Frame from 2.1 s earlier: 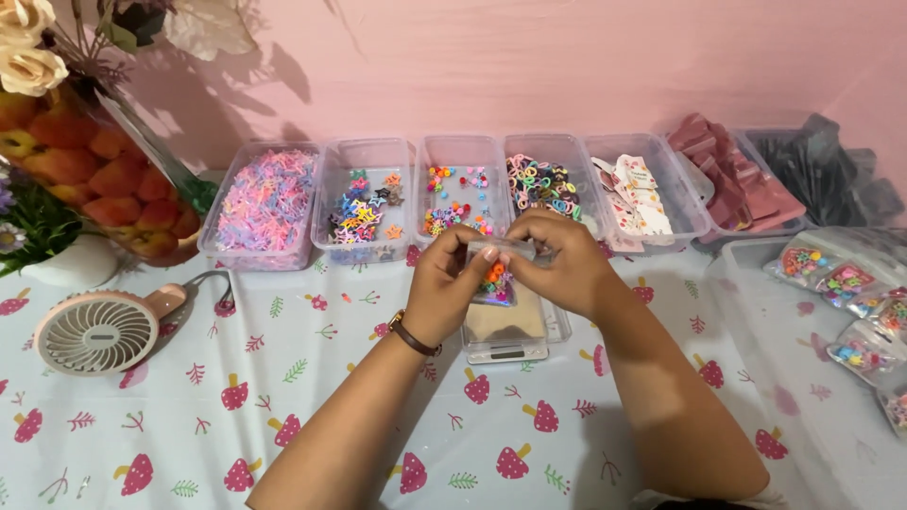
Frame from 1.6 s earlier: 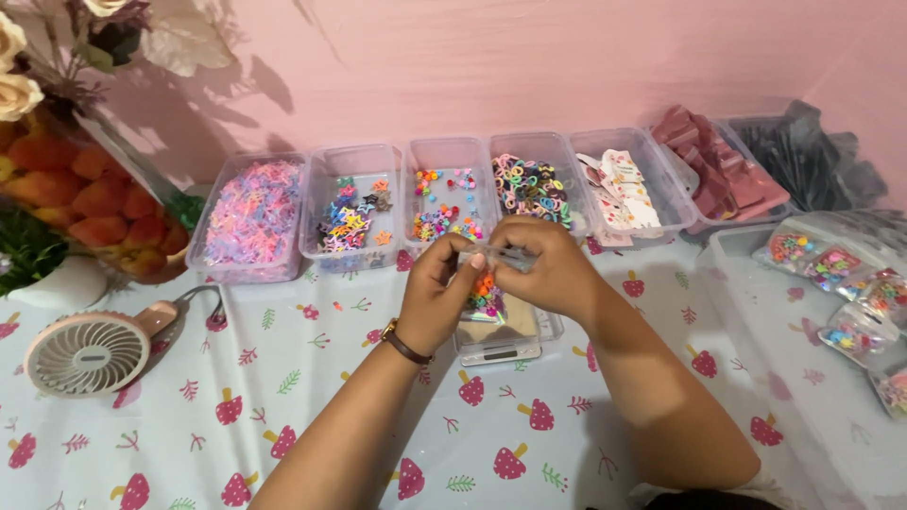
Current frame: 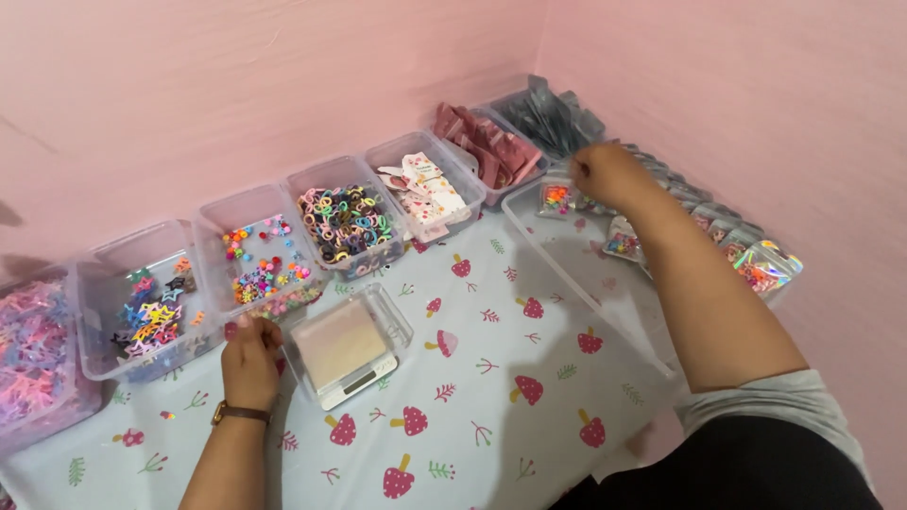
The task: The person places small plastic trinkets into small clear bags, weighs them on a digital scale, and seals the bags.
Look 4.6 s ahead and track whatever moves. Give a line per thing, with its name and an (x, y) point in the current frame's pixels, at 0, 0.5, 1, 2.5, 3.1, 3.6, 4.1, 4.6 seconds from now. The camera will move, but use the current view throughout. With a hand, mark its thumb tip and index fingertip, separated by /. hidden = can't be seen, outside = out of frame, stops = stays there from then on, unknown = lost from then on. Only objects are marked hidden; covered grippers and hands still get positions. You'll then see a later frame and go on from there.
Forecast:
small holographic zip bag: hidden hidden hidden (527, 62) (288, 290) (282, 315) (306, 339) (313, 325)
left hand: (241, 317)/(281, 346) (212, 329)/(268, 352) (213, 325)/(270, 352) (267, 336)/(272, 350) (303, 327)/(279, 275) (300, 348)/(268, 279) (333, 360)/(326, 320) (325, 340)/(328, 309)
right hand: (580, 181)/(577, 179) (572, 182)/(570, 184) (598, 130)/(594, 135) (554, 83)/(557, 61) (321, 277)/(319, 269) (313, 292)/(300, 272) (318, 352)/(302, 352) (325, 345)/(310, 342)

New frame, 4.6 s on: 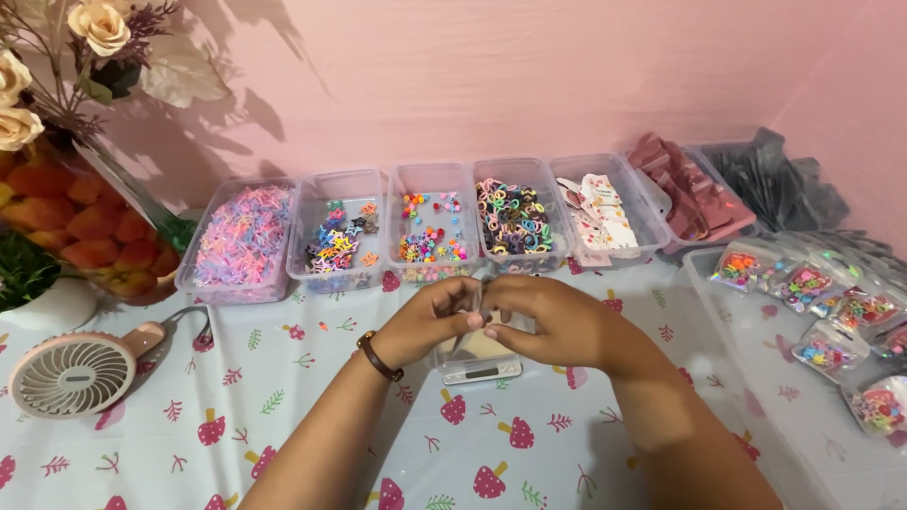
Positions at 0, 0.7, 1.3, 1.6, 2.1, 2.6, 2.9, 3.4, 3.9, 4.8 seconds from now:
small holographic zip bag: (479, 305) (405, 269) (403, 274) (403, 271) (403, 269) (439, 277) (467, 305) (471, 317) (465, 311) (362, 265)
pink tulip thank-you card: hidden hidden hidden hidden (609, 195) (526, 218) (491, 256) (470, 289) (464, 318) (365, 271)
left hand: (480, 321)/(488, 294) (379, 244)/(414, 236) (374, 248)/(408, 240) (378, 247)/(413, 239) (378, 245)/(411, 238) (423, 261)/(452, 259) (459, 284)/(488, 281) (460, 286)/(490, 274) (457, 295)/(488, 282) (328, 243)/(376, 228)
right hand: (492, 329)/(479, 319) (618, 202)/(604, 203) (589, 210)/(579, 199) (600, 202)/(607, 172) (614, 198)/(612, 190) (540, 233)/(534, 195) (504, 248)/(491, 233) (479, 276)/(470, 271) (481, 294)/(476, 302) (433, 239)/(439, 256)

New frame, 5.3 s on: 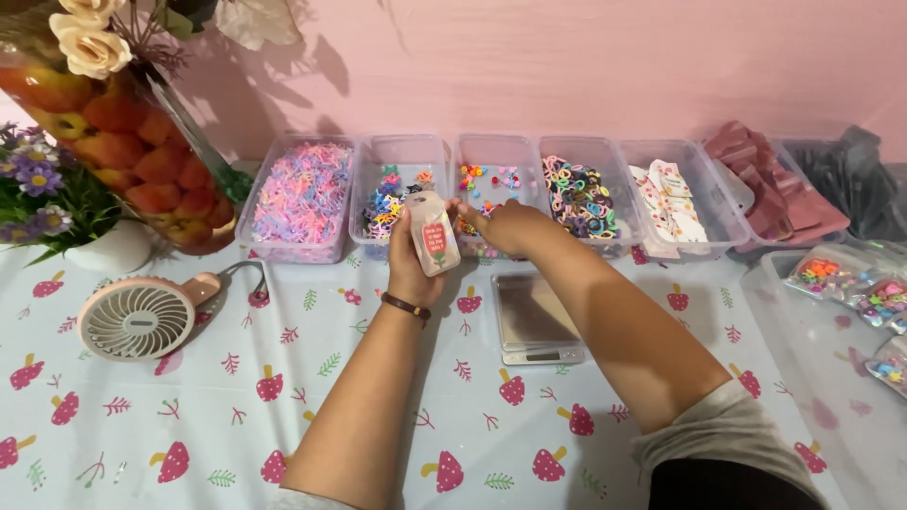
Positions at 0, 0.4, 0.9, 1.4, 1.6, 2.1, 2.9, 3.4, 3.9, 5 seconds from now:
small holographic zip bag: (432, 234) (436, 235) (435, 234) (441, 233) (453, 233) (485, 220) (554, 298) (545, 288) (530, 287) (539, 294)
pink tulip thank-you card: (435, 239) (437, 241) (437, 240) (442, 237) (453, 236) (487, 226) hidden hidden (527, 295) (536, 299)
handful of colorful trinkets: hidden hidden (475, 226) (523, 198) (529, 200) (543, 214) (587, 269) (587, 273) (613, 265) (596, 269)
left hand: (403, 207)/(448, 199) (403, 207)/(450, 198) (402, 209)/(446, 199) (415, 207)/(451, 193) (426, 205)/(463, 197) (458, 189)/(489, 180) (559, 293)/(573, 265) (545, 289)/(557, 263) (510, 259)/(552, 269) (531, 278)/(550, 258)
right hand: (449, 212)/(494, 238) (450, 210)/(476, 241) (478, 231)/(468, 241) (512, 172)/(496, 182) (512, 184)/(502, 177) (528, 193)/(518, 187) (569, 274)/(562, 285) (573, 280)/(563, 294) (597, 248)/(566, 244) (562, 237)/(555, 260)

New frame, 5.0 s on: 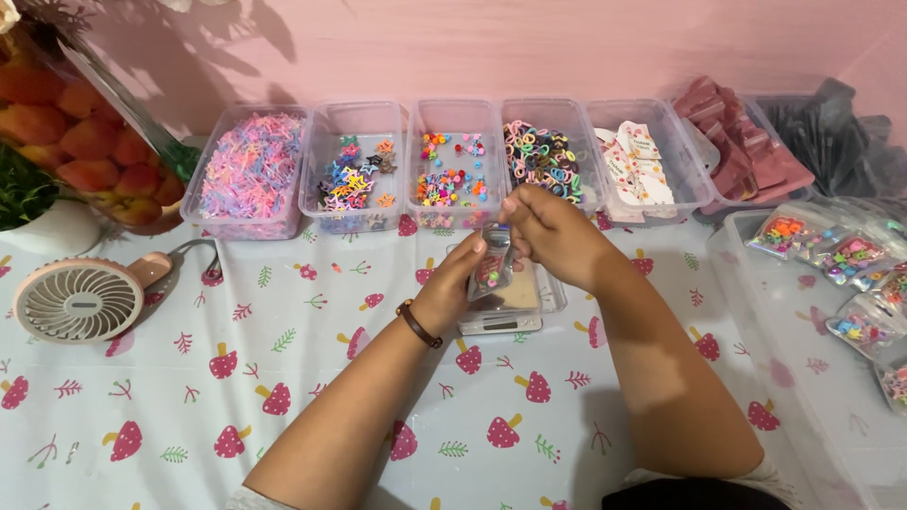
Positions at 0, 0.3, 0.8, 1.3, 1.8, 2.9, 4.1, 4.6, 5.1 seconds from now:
handful of colorful trinkets: (544, 235) (540, 237) (538, 242) (551, 211) (534, 239) (519, 232) (545, 220) (539, 217) (547, 228)
left hand: (480, 247)/(503, 227) (475, 236)/(506, 223) (484, 248)/(510, 227) (474, 242)/(500, 221) (483, 239)/(510, 219) (483, 247)/(510, 224) (448, 227)/(500, 221) stops
right hand: (508, 204)/(504, 228) (524, 214)/(507, 215) (519, 217)/(500, 217) (540, 182)/(525, 186) (515, 212)/(498, 215) (519, 223)/(506, 218) (534, 203)/(516, 189) (534, 219)/(516, 192) (527, 209)/(516, 197)

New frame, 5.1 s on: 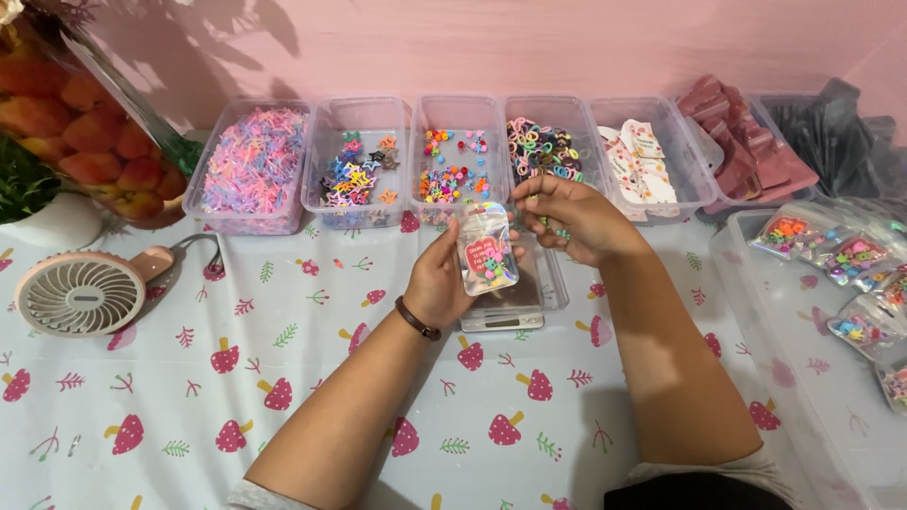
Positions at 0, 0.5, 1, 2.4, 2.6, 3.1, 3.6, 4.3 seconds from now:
small holographic zip bag: (486, 248) (487, 249) (493, 254) (496, 252) (495, 251) (496, 255) (503, 262) (496, 259)
pink tulip thank-you card: (485, 255) (485, 256) (490, 259) stops
handful of colorful trinkets: (551, 225) (544, 206) (541, 210) (554, 212) (556, 206) (541, 213) (538, 210) hidden
left hand: (454, 224)/(505, 217) (455, 222)/(506, 215) (469, 233)/(508, 221) (482, 238)/(506, 218) (480, 236)/(505, 214) (483, 239)/(508, 218) (492, 245)/(518, 226) (482, 242)/(508, 223)
right hand: (532, 206)/(521, 194) (538, 180)/(526, 188) (532, 188)/(521, 192) (543, 192)/(527, 169) (546, 175)/(532, 175) (526, 187)/(520, 189) (516, 218)/(505, 206) (534, 212)/(508, 201)

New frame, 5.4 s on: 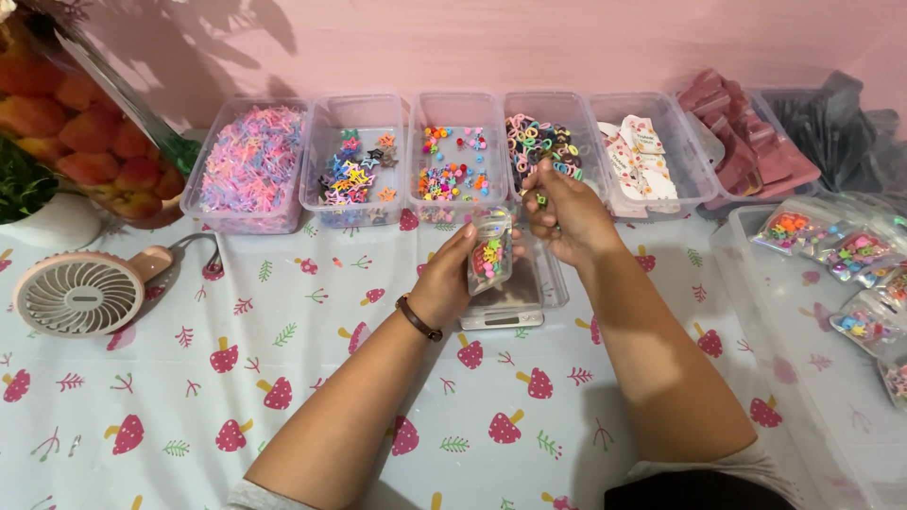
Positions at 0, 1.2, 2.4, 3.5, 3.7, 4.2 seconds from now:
small holographic zip bag: (490, 252) (502, 248) (457, 235) (492, 247) (493, 244) (490, 240)
pink tulip thank-you card: (486, 259) hidden (454, 240) hidden hidden hidden
handful of colorful trinkets: (541, 200) hidden (458, 244) (497, 256) stops
left hand: (473, 231)/(501, 217) (502, 251)/(515, 229) (426, 209)/(473, 205) (480, 236)/(490, 208) (487, 229)/(486, 223) (480, 225)/(478, 222)
right hand: (547, 161)/(523, 181) (504, 234)/(508, 275) (559, 148)/(505, 152) (500, 226)/(495, 204) (501, 228)/(498, 190) (509, 251)/(511, 245)

